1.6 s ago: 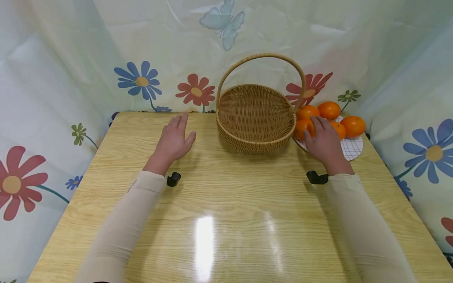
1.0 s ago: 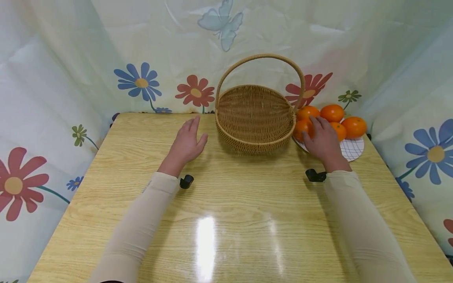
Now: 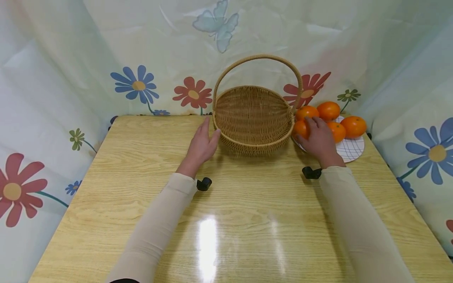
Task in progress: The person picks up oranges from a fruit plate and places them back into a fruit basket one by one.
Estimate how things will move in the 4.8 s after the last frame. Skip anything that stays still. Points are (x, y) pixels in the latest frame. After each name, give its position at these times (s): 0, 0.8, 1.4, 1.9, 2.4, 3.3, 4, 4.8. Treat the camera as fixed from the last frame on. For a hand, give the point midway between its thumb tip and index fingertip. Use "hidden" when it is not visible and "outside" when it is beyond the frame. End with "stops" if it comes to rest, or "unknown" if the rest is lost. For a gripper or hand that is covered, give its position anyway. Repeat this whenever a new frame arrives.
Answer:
orange: (301, 130) (301, 129) (305, 129) (308, 126) (310, 120) (298, 116) (254, 134) (254, 134)
right hand: (312, 126) (310, 128) (314, 127) (318, 125) (319, 120) (305, 113) (299, 115) (308, 120)

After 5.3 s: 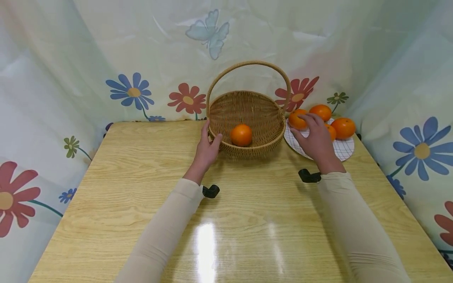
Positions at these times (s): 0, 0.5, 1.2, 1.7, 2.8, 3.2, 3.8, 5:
orange: (329, 133) (329, 133) (329, 133) (329, 133) (319, 133) (318, 134) (316, 132) (306, 123)
right hand: (305, 123) (310, 126) (317, 126) (320, 128) (324, 131) (323, 132) (322, 130) (312, 121)

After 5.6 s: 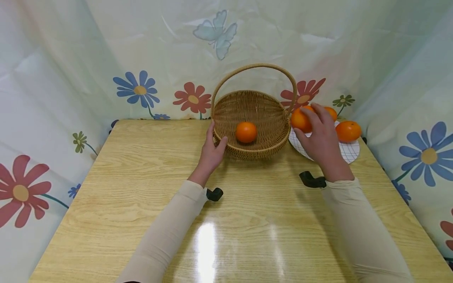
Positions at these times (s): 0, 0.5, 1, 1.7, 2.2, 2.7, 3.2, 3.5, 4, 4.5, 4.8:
orange: (303, 119) (293, 119) (283, 122) (243, 138) stops
right hand: (308, 119) (299, 119) (290, 121) (290, 123) (298, 125) (310, 122) (323, 118) (327, 117) (334, 118) (341, 120) (344, 122)

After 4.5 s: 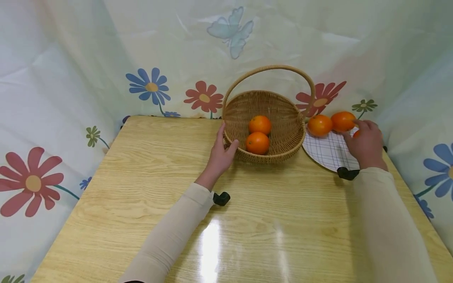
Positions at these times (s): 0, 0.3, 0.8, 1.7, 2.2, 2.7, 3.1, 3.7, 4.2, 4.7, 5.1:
orange: (365, 136) (365, 136) (365, 136) (363, 138) (360, 138) (354, 136) (349, 134) (340, 132) (326, 129) (315, 127) (304, 127)
right hand: (361, 126) (364, 128) (369, 131) (371, 134) (368, 133) (363, 130) (359, 130) (349, 130) (336, 125) (323, 125) (312, 127)

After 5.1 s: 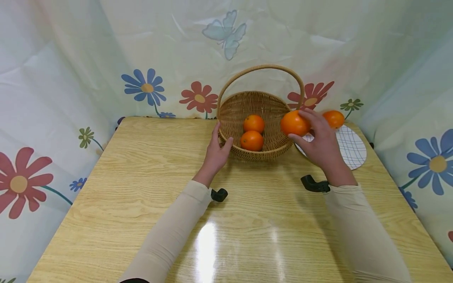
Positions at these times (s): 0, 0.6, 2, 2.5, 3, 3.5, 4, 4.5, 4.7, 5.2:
orange: (295, 124) (288, 126) (262, 140) stops
right hand: (303, 124) (298, 125) (313, 127) (314, 123) (317, 122) (318, 121) (317, 120) (316, 119) (314, 119) (312, 119)

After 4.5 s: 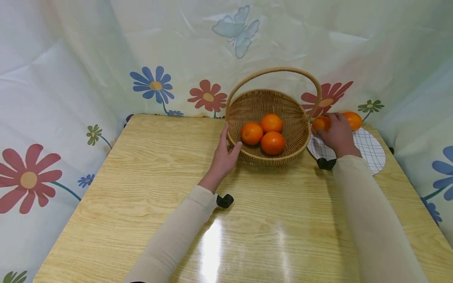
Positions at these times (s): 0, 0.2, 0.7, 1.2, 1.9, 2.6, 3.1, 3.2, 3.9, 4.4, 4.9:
orange: (323, 125) (323, 125) (321, 124) (322, 126) (325, 128) (329, 128) (326, 128) (324, 128) (309, 128) (294, 132) (281, 136)
right hand: (331, 120) (329, 120) (326, 121) (328, 124) (334, 125) (337, 126) (334, 128) (333, 128) (316, 129) (302, 132) (289, 135)

